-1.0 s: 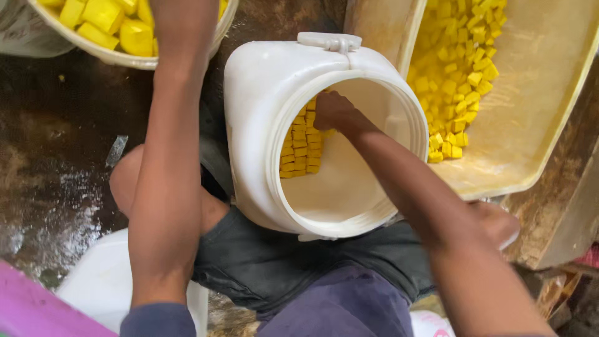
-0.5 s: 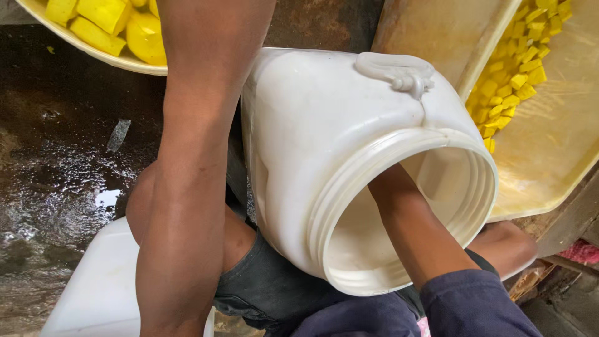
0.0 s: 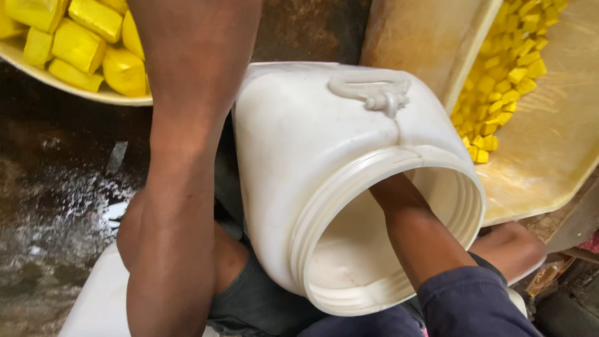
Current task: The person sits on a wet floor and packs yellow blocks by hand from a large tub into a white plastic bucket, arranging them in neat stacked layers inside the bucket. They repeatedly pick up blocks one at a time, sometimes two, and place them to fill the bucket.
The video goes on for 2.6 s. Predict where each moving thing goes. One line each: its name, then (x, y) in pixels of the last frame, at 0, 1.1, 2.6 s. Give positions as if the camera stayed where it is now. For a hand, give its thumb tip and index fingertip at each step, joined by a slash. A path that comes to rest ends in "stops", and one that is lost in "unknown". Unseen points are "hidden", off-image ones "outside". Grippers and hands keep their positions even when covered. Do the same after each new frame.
right hand: (349, 151)/(346, 141) (327, 156)/(323, 150) (373, 131)/(383, 118)

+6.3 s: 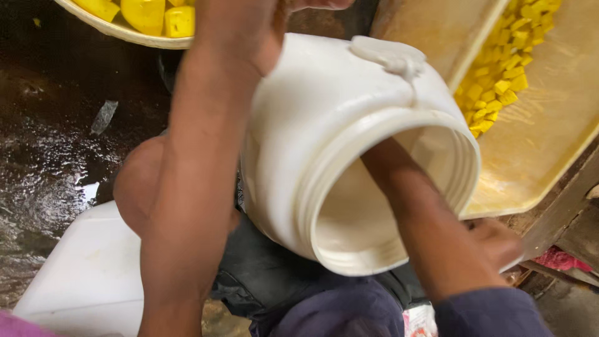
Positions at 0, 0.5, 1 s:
large yellow block: hidden (367, 119) (428, 180)
yellow block: hidden (324, 108) (372, 101)
right hand: (331, 120)/(330, 114) (412, 180)/(405, 149) (440, 184)/(423, 137)

